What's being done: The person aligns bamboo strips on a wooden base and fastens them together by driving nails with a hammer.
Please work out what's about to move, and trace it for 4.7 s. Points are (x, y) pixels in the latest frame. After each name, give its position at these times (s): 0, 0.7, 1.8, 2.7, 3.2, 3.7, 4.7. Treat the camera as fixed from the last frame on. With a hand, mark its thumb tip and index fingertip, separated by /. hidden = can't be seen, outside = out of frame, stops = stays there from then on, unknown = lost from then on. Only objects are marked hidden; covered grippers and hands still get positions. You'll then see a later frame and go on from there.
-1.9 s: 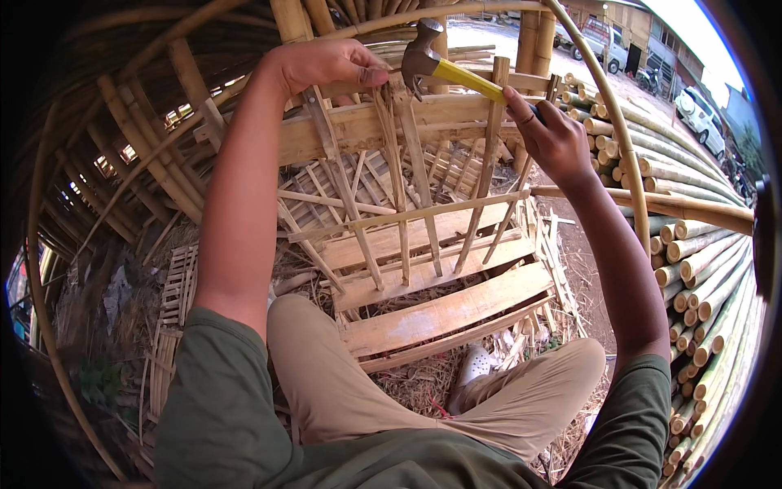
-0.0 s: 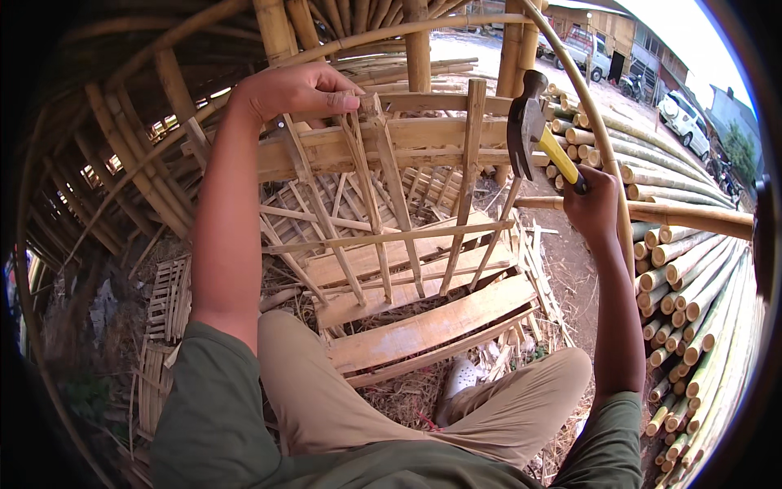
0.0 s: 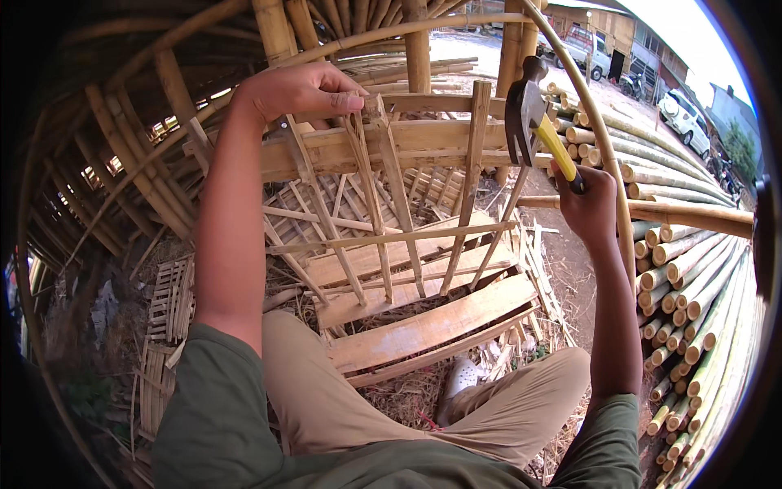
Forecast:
claw hammer with yellow and black handle: (549, 137) (507, 113) (491, 113) (611, 261) (589, 285) (572, 294) (555, 310)
bamboo slat lattice panel: (380, 181) (380, 186) (390, 197) (424, 99) (428, 241) (429, 271) (432, 271)
left hand: (365, 106)/(364, 107) (381, 113)/(367, 117) (404, 139)/(374, 127) (387, 102)/(372, 73) (409, 273)/(422, 262) (422, 331)/(434, 318) (432, 329)/(431, 312)
right hand: (553, 166)/(567, 185) (516, 167)/(518, 208) (498, 163)/(510, 202) (601, 291)/(588, 317) (575, 300)/(559, 313) (564, 306)/(550, 323) (540, 320)/(537, 329)

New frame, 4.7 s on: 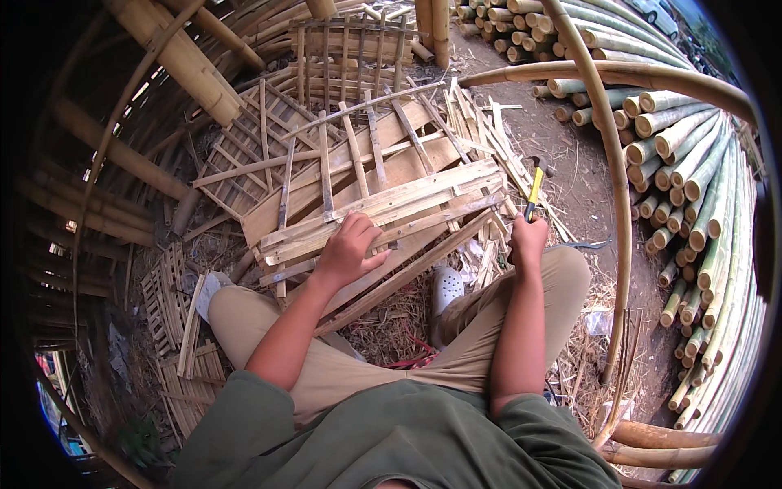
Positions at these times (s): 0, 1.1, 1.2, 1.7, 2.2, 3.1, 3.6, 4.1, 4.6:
claw hammer with yellow and black handle: (533, 198) (464, 207) stops
bamboo slat lattice panel: (367, 186) (352, 157) (347, 160) (346, 166) (351, 165) stops
left hand: (386, 253)/(379, 234) (361, 197)/(352, 182) (361, 195)/(354, 183) (369, 191)/(365, 189) (372, 198)/(370, 194) (368, 199)/(363, 192) (366, 197)/(362, 190) (368, 197)/(366, 192) (372, 200)/(370, 192)
right hand: (517, 213)/(516, 223) (360, 191)/(358, 198) (362, 191)/(355, 200) (383, 195)/(373, 202) (401, 193)/(387, 204) (388, 199)/(377, 208) (385, 198)/(374, 205) (381, 201)/(371, 214) (397, 200)/(385, 208)

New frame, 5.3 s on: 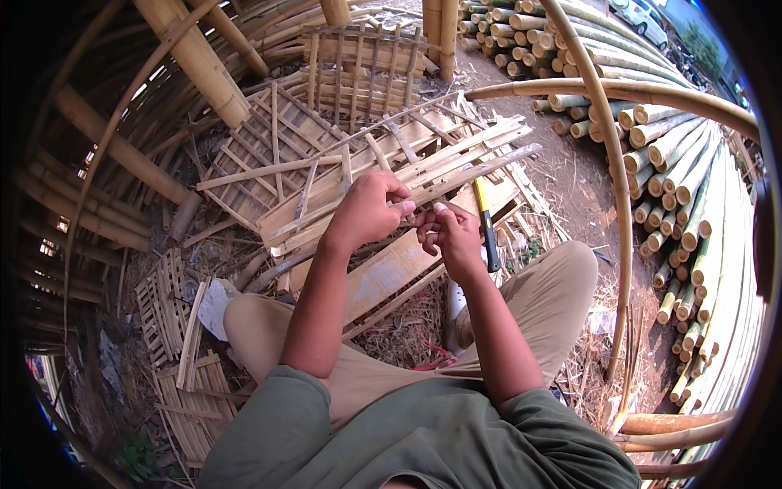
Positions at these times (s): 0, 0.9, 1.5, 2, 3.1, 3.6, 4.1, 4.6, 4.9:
left hand: (407, 207)/(405, 198) (392, 193)/(390, 186) (407, 200)/(405, 197) (400, 196)/(396, 193) (406, 201)/(405, 196) (413, 204)/(410, 197) stops
right hand: (437, 203)/(425, 216) (418, 197)/(430, 193) (433, 200)/(448, 185) (424, 198)/(463, 164) (430, 208)/(447, 196) (424, 215)/(437, 208) stops

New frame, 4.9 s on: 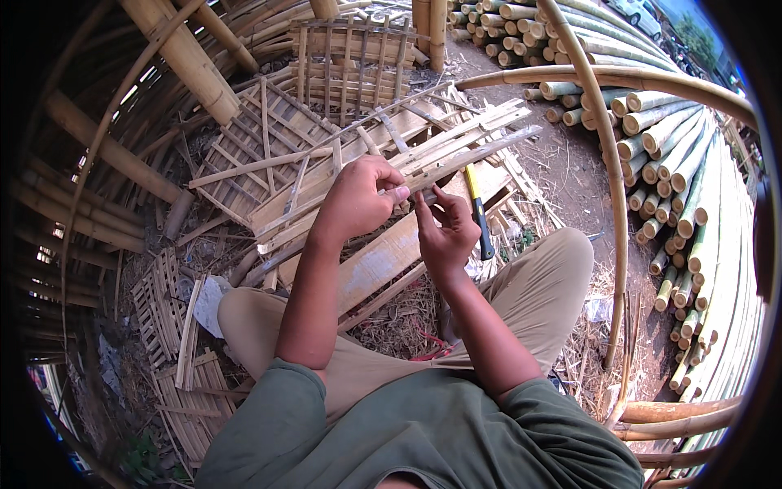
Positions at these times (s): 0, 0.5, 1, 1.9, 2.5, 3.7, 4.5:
bamboo slat lattice panel: (378, 156) (379, 156) (381, 156) (380, 157) (381, 156) (379, 159) (388, 170)
left hand: (401, 193)/(398, 185) (405, 194)/(401, 187) (413, 195)/(410, 190) (410, 191)/(406, 187) (407, 192)/(404, 189) (410, 194)/(405, 189) (427, 209)/(420, 202)
right hand: (419, 198)/(431, 193) (421, 202)/(433, 193) (429, 199)/(441, 192) (429, 195)/(441, 191) (419, 204)/(432, 202) (426, 201)/(436, 197) (441, 221)/(450, 206)

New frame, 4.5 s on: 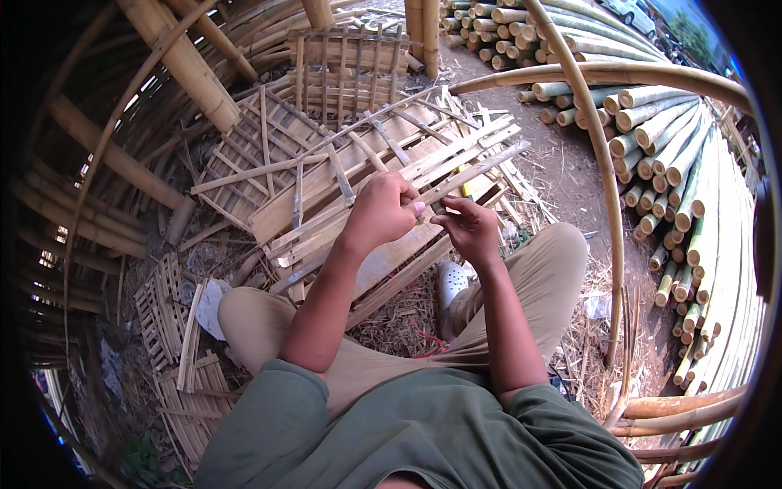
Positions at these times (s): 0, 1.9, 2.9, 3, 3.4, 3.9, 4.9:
claw hammer with yellow and black handle: (468, 196) (486, 216) (455, 247) (457, 243) (484, 227) (453, 241) (461, 240)
bamboo slat lattice panel: (381, 170) (379, 179) stops
left hand: (419, 206)/(412, 199) (390, 208)/(381, 190) (385, 206)/(377, 191) (380, 206)/(372, 193) stops
right hand: (434, 218)/(442, 203) (485, 251)/(486, 267) (461, 280)/(468, 289) (462, 278)/(467, 289) (486, 264)/(483, 283) (456, 275)/(457, 294) (461, 277)/(463, 294)

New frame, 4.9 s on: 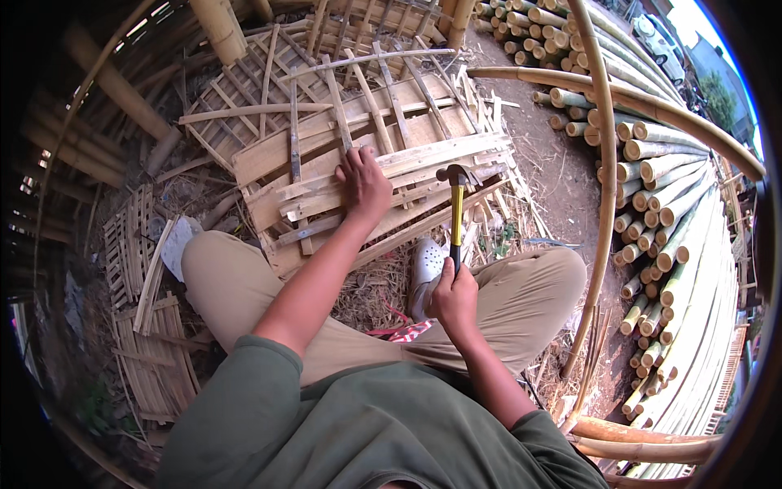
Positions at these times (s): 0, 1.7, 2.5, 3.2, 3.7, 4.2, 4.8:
claw hammer with yellow and black handle: (456, 221) (481, 214) (450, 218) (477, 219) (483, 218) (513, 154) (478, 109)
bamboo slat lattice panel: (384, 145) (378, 107) (366, 97) (367, 131) (372, 119) (377, 113) (363, 114)
left hand: (372, 169)/(369, 150) (366, 136)/(386, 103) (338, 128)/(363, 100) (369, 188)/(381, 166) (403, 163)/(417, 146) (404, 159)/(419, 140) (386, 174)/(393, 156)
right hand: (446, 259)/(443, 276) (469, 241)/(461, 261) (452, 248)/(442, 264) (473, 244)/(459, 257) (473, 244)/(458, 258) (487, 188)/(487, 206) (465, 131)/(461, 155)

